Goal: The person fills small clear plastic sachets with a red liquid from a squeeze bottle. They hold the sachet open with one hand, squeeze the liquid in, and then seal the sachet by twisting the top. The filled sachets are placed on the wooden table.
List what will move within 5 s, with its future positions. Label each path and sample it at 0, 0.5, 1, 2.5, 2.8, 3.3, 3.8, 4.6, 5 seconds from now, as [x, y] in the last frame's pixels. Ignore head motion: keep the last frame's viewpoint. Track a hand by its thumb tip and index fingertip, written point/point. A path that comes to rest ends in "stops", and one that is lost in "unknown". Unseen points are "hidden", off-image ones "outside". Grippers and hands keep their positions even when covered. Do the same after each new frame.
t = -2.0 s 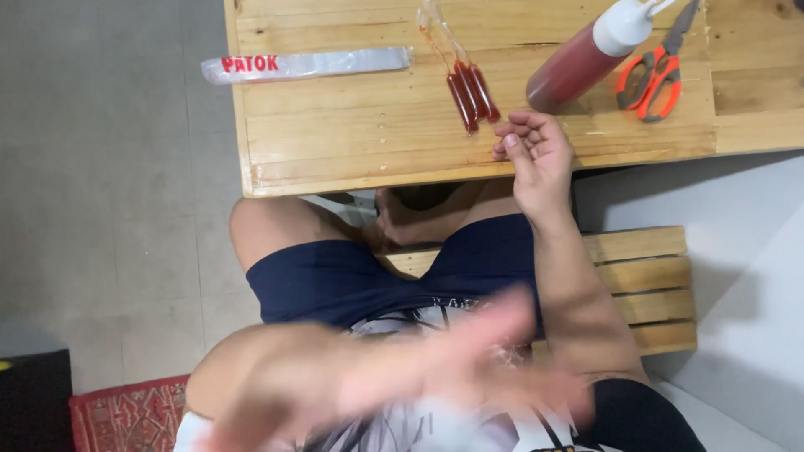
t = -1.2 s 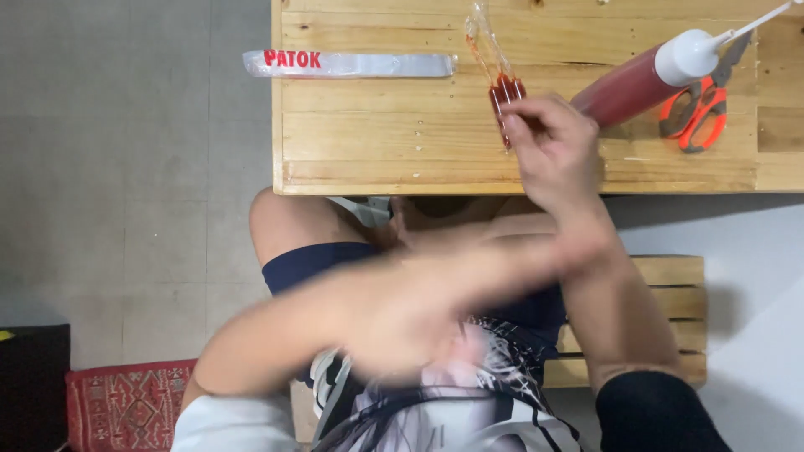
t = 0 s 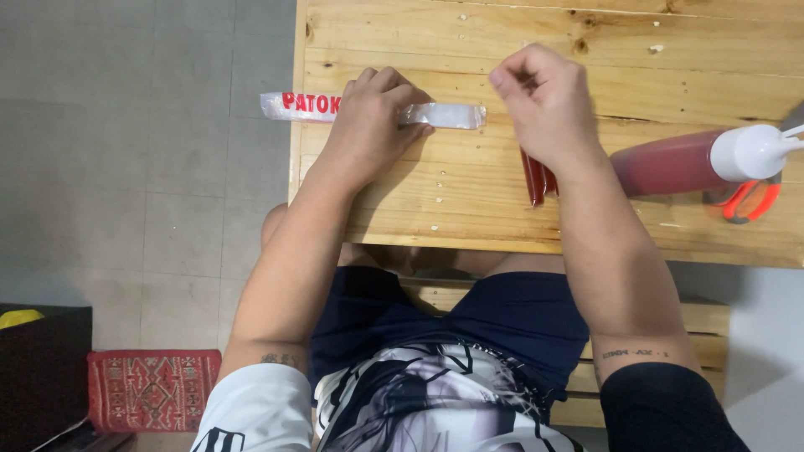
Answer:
squeeze bottle of red liquid with white cap: [691, 162] [691, 162] [691, 162] [691, 162] [691, 162] [691, 162] [691, 162] [647, 174] [601, 278]
small clear plastic sachet: hidden [444, 103] [466, 91] [457, 293] [456, 289] [499, 363] [505, 348] [488, 330] [477, 334]
left hand: [427, 130]/[427, 104] [428, 133]/[429, 105] [427, 105]/[433, 102] [421, 234]/[439, 218] [392, 239]/[392, 211] [507, 374]/[513, 345] [498, 343]/[502, 342] [490, 337]/[483, 333] [477, 334]/[471, 331]
right hand: [494, 72]/[499, 84] [477, 84]/[470, 78] [509, 73]/[503, 86] [485, 347]/[484, 344] [520, 334]/[520, 333] [501, 362]/[506, 363] [508, 341]/[502, 346] [591, 193]/[687, 153] [623, 270]/[604, 251]

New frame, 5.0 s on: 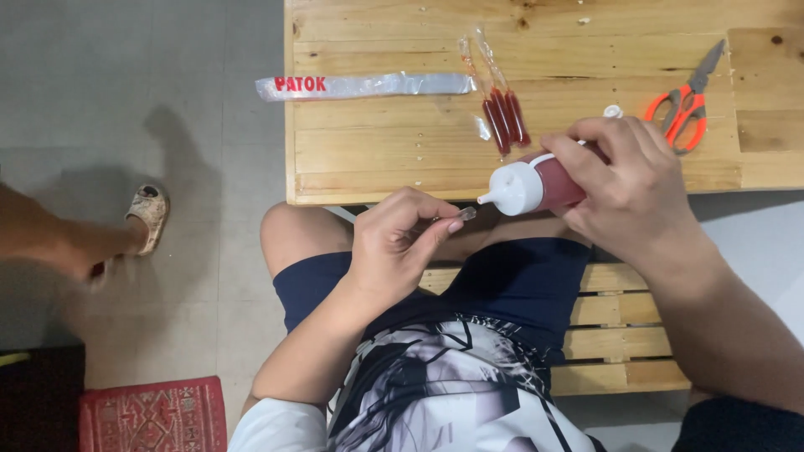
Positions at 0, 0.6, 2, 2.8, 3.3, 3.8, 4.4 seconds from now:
squeeze bottle of red liquid with white cap: [559, 178] [557, 175] [564, 142] [570, 146] [569, 145] [560, 154] [561, 149]
small clear plastic sachet: [457, 220] [454, 222] [452, 258] [461, 243] [464, 242] [451, 257] [456, 246]
left hand: [458, 220]/[452, 218] [454, 224]/[451, 220] [454, 224]/[470, 232] [465, 231]/[471, 232] [462, 235]/[479, 229] [464, 235]/[476, 241] [461, 230]/[472, 244]
right hand: [573, 161]/[552, 139] [557, 159]/[551, 142] [510, 165]/[504, 156] [563, 145]/[562, 150] [507, 180]/[504, 159] [512, 180]/[499, 171] [487, 176]/[498, 165]

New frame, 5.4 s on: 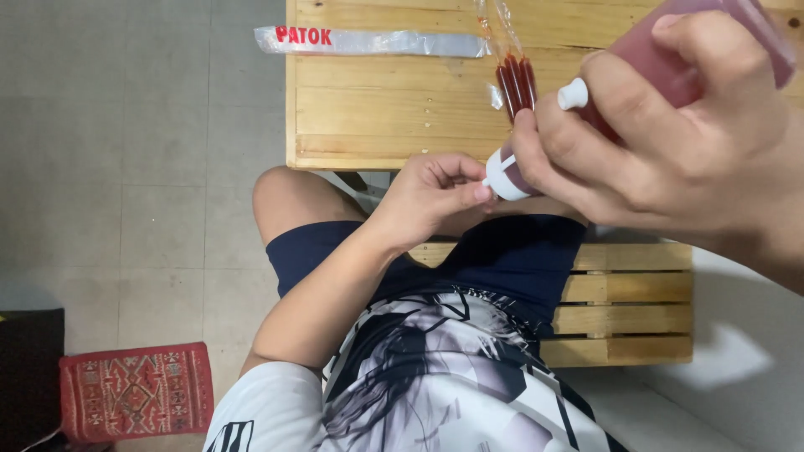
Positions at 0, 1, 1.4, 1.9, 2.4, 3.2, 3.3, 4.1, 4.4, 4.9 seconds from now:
small clear plastic sachet: [482, 208] [477, 217] [473, 217] [475, 214] [477, 210] [473, 213] [473, 213] [471, 220] stops
right hand: [532, 122]/[554, 128] [533, 121]/[558, 118] [546, 118]/[553, 117] [549, 120]/[568, 115] [555, 114]/[563, 113] [545, 104]/[576, 110] [552, 101]/[574, 110] [544, 98]/[566, 108] [535, 128]/[557, 113] [539, 122]/[562, 111]

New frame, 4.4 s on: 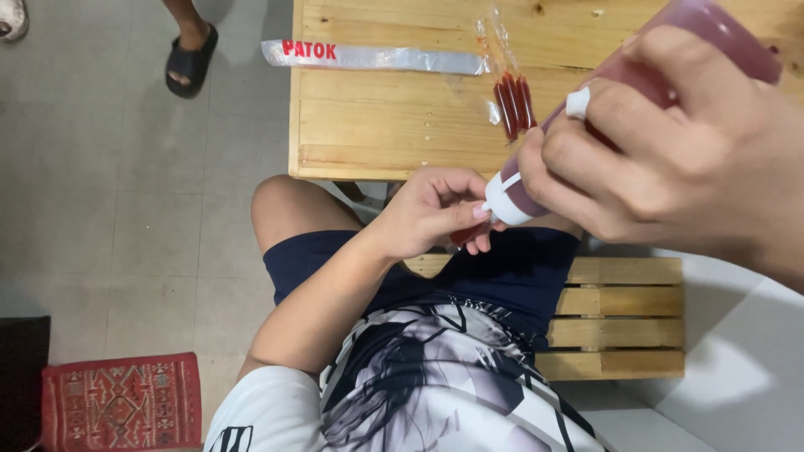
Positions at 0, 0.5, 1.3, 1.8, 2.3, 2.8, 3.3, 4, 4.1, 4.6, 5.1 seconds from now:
squeeze bottle of red liquid with white cap: [622, 119] [623, 112] [629, 107] [641, 71] [629, 80] stops
small clear plastic sachet: [470, 232] [469, 232] [482, 217] [463, 181] [469, 167] [494, 178] [488, 182] [518, 189] [525, 188] [502, 188] [513, 196]
left hand: [490, 211]/[498, 218] [492, 209]/[497, 216] [491, 199]/[494, 213] [465, 175]/[469, 186] [470, 160]/[476, 170] [477, 184]/[493, 187] [509, 190]/[494, 196] [509, 213]/[518, 202] [510, 213]/[520, 199] [517, 211]/[491, 205] [507, 219]/[508, 215]
right hand: [534, 143]/[554, 130] [537, 138]/[559, 128] [558, 123]/[571, 115] [595, 83]/[649, 36] [599, 95]/[709, 48] [508, 146]/[504, 154] [516, 154]/[508, 166] [565, 167]/[545, 180] [567, 158]/[549, 171] [546, 166]/[523, 179] [561, 179]/[539, 194]

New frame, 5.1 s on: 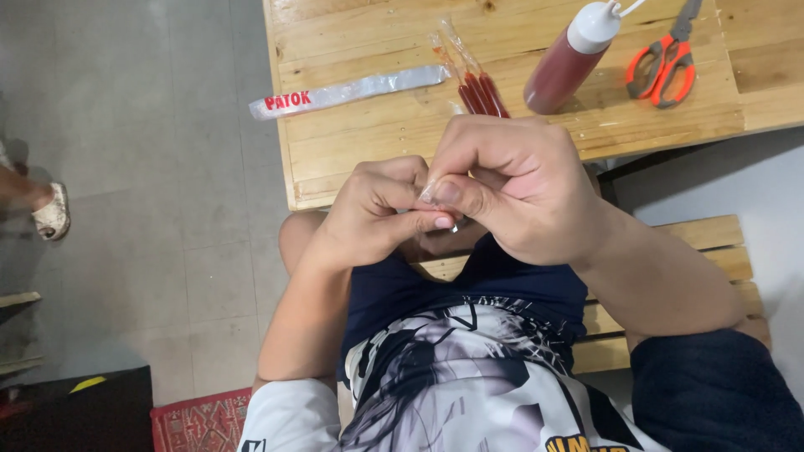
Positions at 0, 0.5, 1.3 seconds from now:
small clear plastic sachet: [432, 203] [397, 178] [383, 189]
left hand: [449, 223]/[452, 218] [388, 164]/[392, 180] [375, 173]/[378, 185]
right hand: [435, 185]/[434, 200] [422, 206]/[439, 128] [433, 200]/[420, 220]

